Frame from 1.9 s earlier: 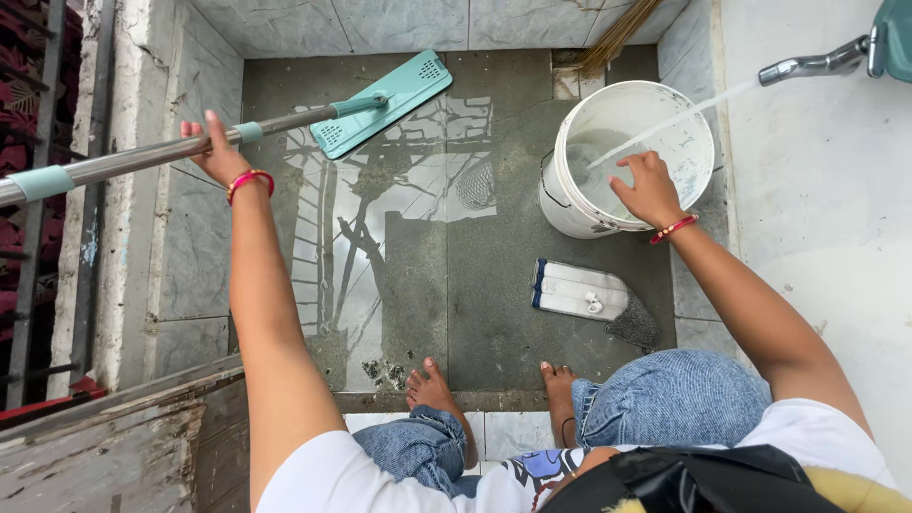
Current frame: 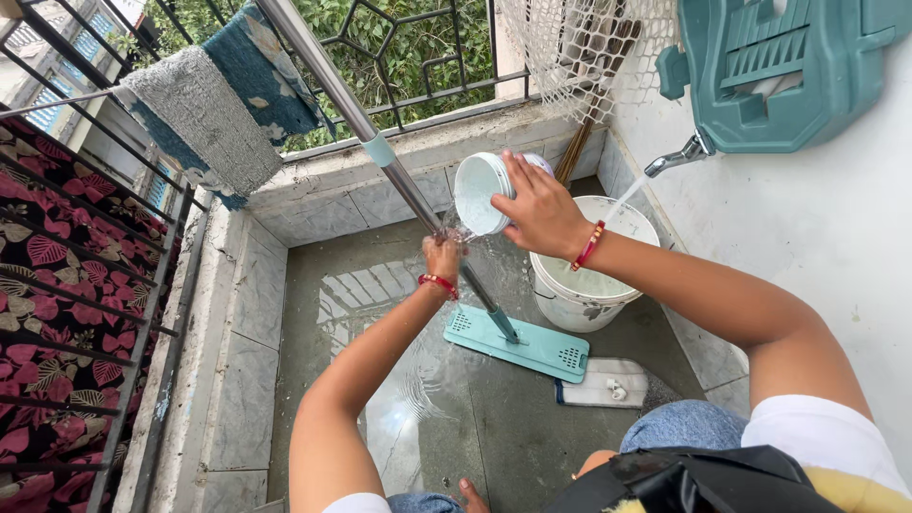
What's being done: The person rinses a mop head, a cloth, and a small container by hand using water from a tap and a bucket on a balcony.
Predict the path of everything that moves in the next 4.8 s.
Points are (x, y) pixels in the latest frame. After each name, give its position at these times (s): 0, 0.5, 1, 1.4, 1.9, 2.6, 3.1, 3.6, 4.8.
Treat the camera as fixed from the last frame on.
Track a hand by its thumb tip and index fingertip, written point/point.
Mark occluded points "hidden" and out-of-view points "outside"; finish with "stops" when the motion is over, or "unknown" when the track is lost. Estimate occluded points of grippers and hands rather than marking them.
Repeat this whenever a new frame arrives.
teal flat mop with steel handle: (425, 214) (436, 185) (459, 197) (436, 248) (337, 262) (355, 247) (353, 252) (320, 267) (341, 298)
small white and purple container: (496, 190) (548, 218) (581, 237) (600, 248) (579, 305) (558, 248) (511, 204) (562, 268) (562, 268)
left hand: (454, 226)/(454, 229) (390, 52)/(368, 50) (493, 209)/(483, 224) (481, 283)/(478, 296) (382, 261)/(389, 266) (374, 233)/(385, 254) (376, 241)/(384, 257) (334, 253)/(349, 268) (431, 281)/(383, 293)

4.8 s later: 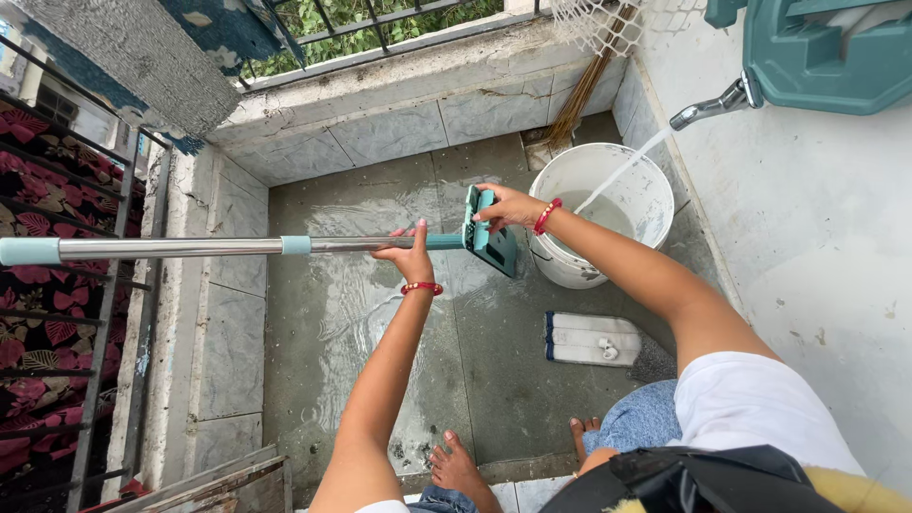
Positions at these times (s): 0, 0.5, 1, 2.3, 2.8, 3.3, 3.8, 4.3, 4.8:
teal flat mop with steel handle: (321, 245) (315, 219) (333, 213) (328, 204) (342, 201) (334, 202) stops
small white and purple container: (589, 227) (589, 227) (589, 227) (572, 204) (548, 100) (597, 161) (584, 244) (554, 154) (532, 102)
left hand: (425, 223)/(370, 235) (483, 253)/(473, 239) (508, 241)/(502, 228) (503, 228)/(480, 209) (530, 224)/(511, 201) (518, 230)/(500, 208) (511, 230)/(494, 207) stops
right hand: (477, 217)/(472, 191) (483, 225)/(465, 210) (540, 213)/(541, 212) (592, 191)/(603, 190) (559, 124)/(558, 112) (582, 155)/(580, 147) (565, 241)/(572, 233) (577, 153)/(580, 141) (544, 143)/(541, 131)

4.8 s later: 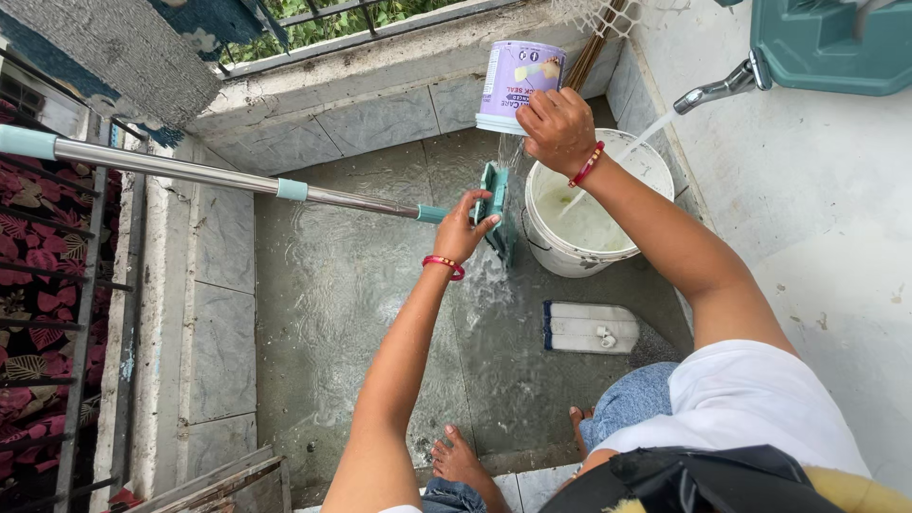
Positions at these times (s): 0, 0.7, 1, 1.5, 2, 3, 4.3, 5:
teal flat mop with steel handle: (316, 195) (287, 209) (259, 186) (256, 153) (254, 157) (316, 187) (318, 189) (310, 188)
small white and purple container: (520, 88) (608, 209) (573, 235) (571, 215) (571, 215) hidden (566, 228) (570, 208)
left hand: (497, 219)/(484, 197) (416, 224)/(399, 213) (381, 209)/(370, 203) (386, 188)/(378, 189) (427, 223)/(416, 210) (503, 275)/(467, 212) (489, 291)/(497, 249) (476, 284)/(489, 252)
right hand: (533, 130)/(529, 118) (582, 219)/(583, 212) (566, 242)/(567, 226) (500, 274)/(485, 227) (499, 287)/(495, 259) (488, 243)/(495, 247) (564, 232)/(563, 211) (576, 197)/(569, 186)

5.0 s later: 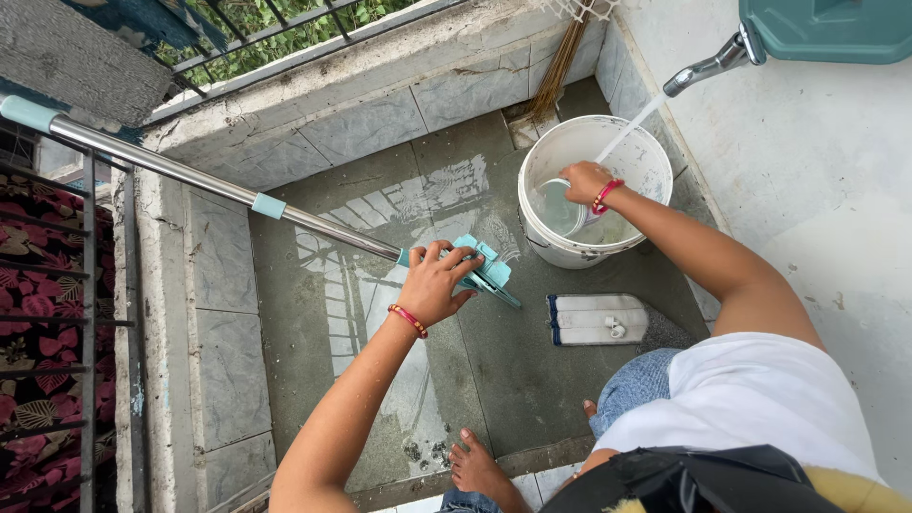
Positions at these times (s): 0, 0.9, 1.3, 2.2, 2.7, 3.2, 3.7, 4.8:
teal flat mop with steel handle: (292, 214) (297, 211) (294, 216) (289, 211) (290, 213) (288, 228) (274, 223) (344, 208)
small white and purple container: (563, 204) (481, 162) (593, 179) (534, 165) (477, 145) (542, 206) (553, 219) (553, 219)
left hand: (471, 294)/(481, 261) (461, 279)/(478, 252) (462, 287)/(474, 266) (466, 269)/(477, 248) (468, 288)/(475, 251) (485, 320)/(452, 278) (447, 312)/(377, 286) (375, 211)/(357, 206)
right hand: (569, 191)/(561, 180) (487, 197)/(456, 177) (553, 171)/(554, 171) (544, 160)/(524, 138) (481, 185)/(455, 167) (529, 222)/(534, 188) (513, 315)/(478, 269) (489, 283)/(469, 271)

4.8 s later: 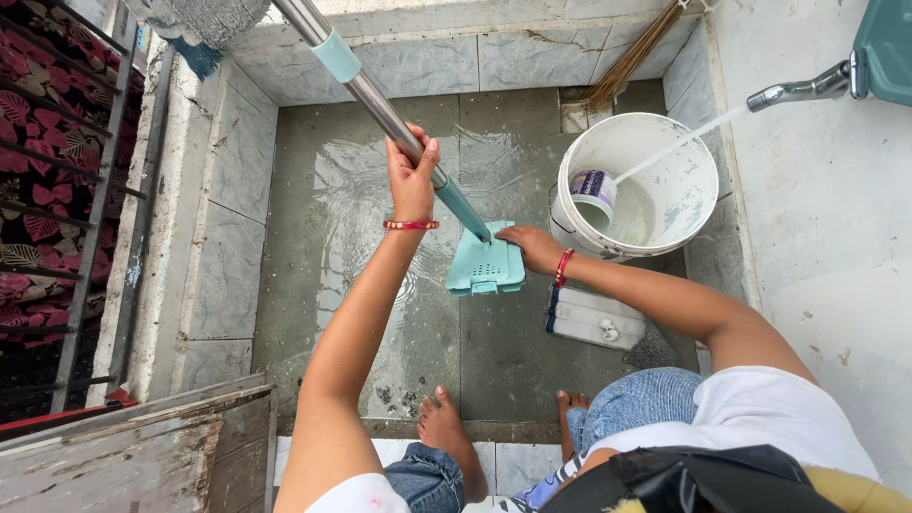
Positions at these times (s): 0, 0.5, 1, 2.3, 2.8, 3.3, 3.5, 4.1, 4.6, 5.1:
teal flat mop with steel handle: (399, 134) (327, 116) (297, 102) (306, 102) (282, 107) (280, 111) (312, 98) (367, 30) (377, 16) (396, 12)
left hand: (435, 143)/(418, 132) (355, 111)/(341, 103) (342, 108)/(339, 107) (376, 98)/(375, 88) (358, 115)/(327, 104) (360, 100)/(333, 88) (372, 85)/(343, 71) (322, 20)/(278, 18) (278, 20)/(300, 4) (309, 21)/(325, 0)
right hand: (512, 254)/(497, 236) (508, 237)/(501, 210) (509, 235)/(515, 201) (582, 184)/(596, 156) (521, 236)/(538, 194) (524, 200)/(522, 183) (548, 154)/(549, 140) (567, 47)/(571, 10) (565, 4)/outside (563, 21)/outside

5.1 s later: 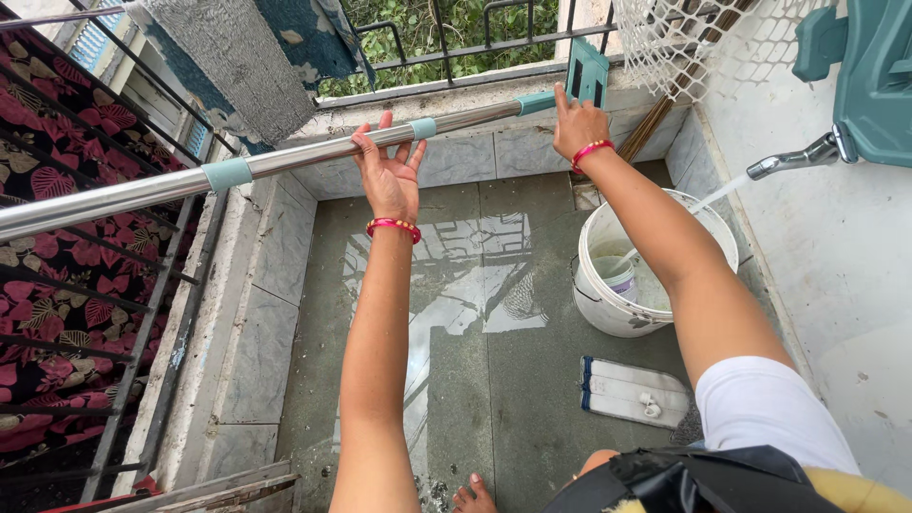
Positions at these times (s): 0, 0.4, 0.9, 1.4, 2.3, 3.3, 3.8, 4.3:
teal flat mop with steel handle: (422, 128) (406, 134) (416, 120) (415, 128) (404, 157) (406, 186) (403, 189) (400, 198)
left hand: (352, 140)/(365, 123) (321, 145)/(343, 130) (349, 129)/(372, 111) (383, 129)/(387, 129) (354, 167)/(371, 170) (348, 215)/(361, 213) (347, 213)/(360, 216) (414, 238)/(406, 245)
right hand: (564, 129)/(562, 91) (575, 139)/(563, 102) (584, 119)/(584, 87) (580, 164)/(599, 115) (550, 195)/(556, 149) (552, 198)/(557, 154) (550, 201)/(554, 156) (619, 263)/(626, 256)

